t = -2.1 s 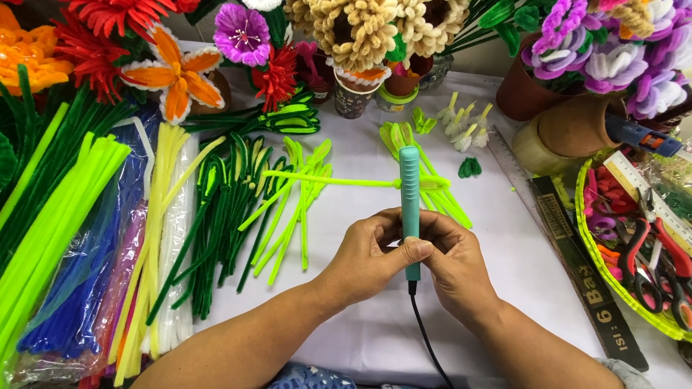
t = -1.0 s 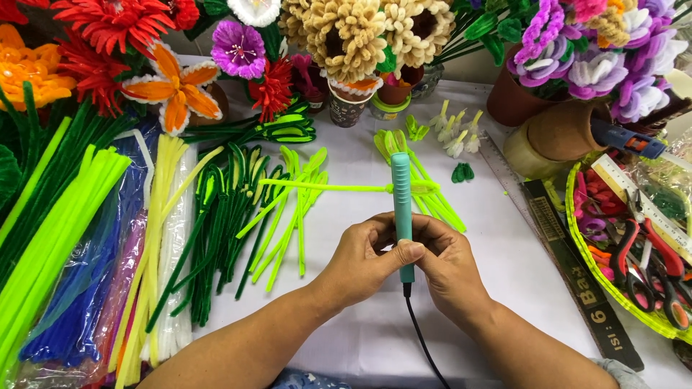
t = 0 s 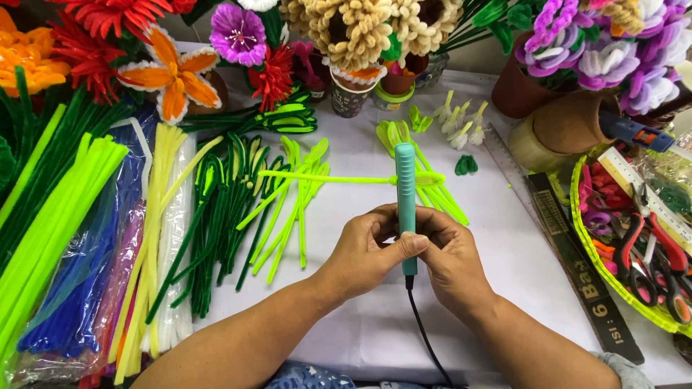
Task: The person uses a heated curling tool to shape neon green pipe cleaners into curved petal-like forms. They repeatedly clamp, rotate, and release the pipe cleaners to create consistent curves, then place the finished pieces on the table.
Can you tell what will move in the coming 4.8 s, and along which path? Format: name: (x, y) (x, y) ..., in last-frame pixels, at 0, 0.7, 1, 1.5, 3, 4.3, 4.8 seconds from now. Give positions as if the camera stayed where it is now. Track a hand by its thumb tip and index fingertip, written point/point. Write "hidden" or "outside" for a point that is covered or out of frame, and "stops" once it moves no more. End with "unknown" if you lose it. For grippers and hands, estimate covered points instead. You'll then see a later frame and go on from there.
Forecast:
teal mini flat iron: (407, 209) (407, 208) (406, 208) (406, 210) (407, 210) (397, 222) (388, 187)
neon green pipe cleaner with looped tip: (353, 180) (351, 181) (351, 180) (349, 183) (321, 196) (315, 198) (314, 144)
left hand: (427, 236)/(420, 218) (427, 237)/(421, 218) (426, 238)/(421, 217) (429, 239)/(424, 214) (372, 187)/(370, 182) (435, 260)/(422, 212) (423, 214)/(416, 198)
right hand: (404, 231)/(395, 212) (401, 232)/(395, 212) (401, 231)/(393, 212) (401, 231)/(395, 211) (405, 236)/(397, 215) (401, 247)/(386, 229) (385, 209)/(378, 198)

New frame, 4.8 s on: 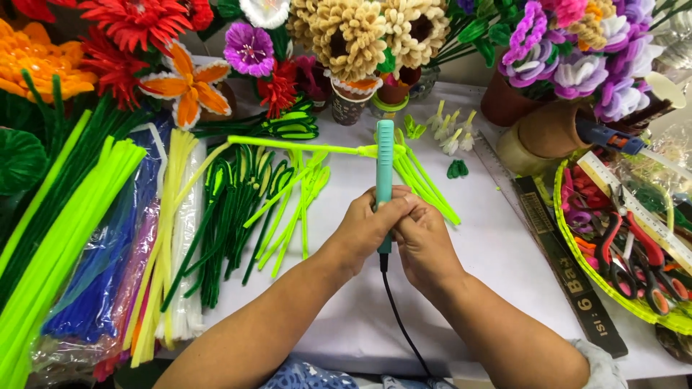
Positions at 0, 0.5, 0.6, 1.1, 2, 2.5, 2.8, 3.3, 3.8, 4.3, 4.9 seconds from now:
neon green pipe cleaner with looped tip: (317, 147) (320, 151) (316, 157) (318, 161) (318, 162) (318, 163) (310, 166) (302, 165) (311, 158) (301, 169) (301, 168)
left hand: (415, 209)/(409, 197) (417, 207)/(415, 202) (415, 209)/(414, 204) (412, 214)/(412, 211) (413, 210)/(411, 207) (358, 165)/(355, 152) (350, 161)/(351, 158) (343, 161)/(344, 160) (416, 221)/(390, 185) (418, 219)/(395, 187) (420, 219)/(400, 191)
right hand: (381, 205)/(375, 195) (385, 210)/(382, 201) (385, 214)/(382, 205) (388, 218)/(386, 211) (381, 214)/(380, 209) (382, 214)/(379, 201) (382, 213)/(380, 201) (381, 211)/(380, 198) (383, 206)/(380, 195) (377, 211)/(376, 203) (381, 212)/(378, 202)

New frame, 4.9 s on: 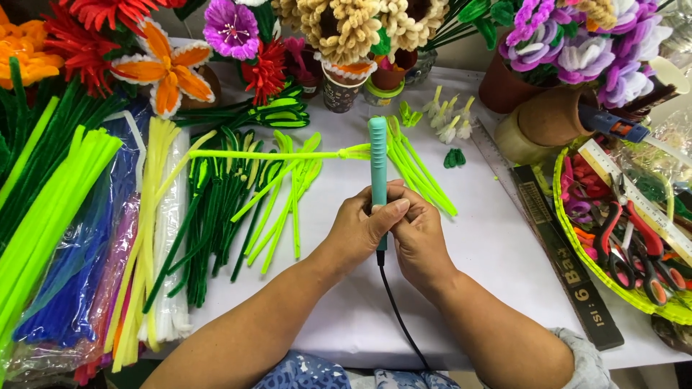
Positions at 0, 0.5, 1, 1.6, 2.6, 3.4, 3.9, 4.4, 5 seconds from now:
left hand: (417, 211)/(396, 180) (417, 211)/(399, 184) (416, 214)/(401, 189) (418, 212)/(407, 193) (334, 146)/(332, 137) (337, 149)/(337, 141) (338, 149)/(338, 142) (340, 150)/(340, 143) (346, 154)/(345, 148)

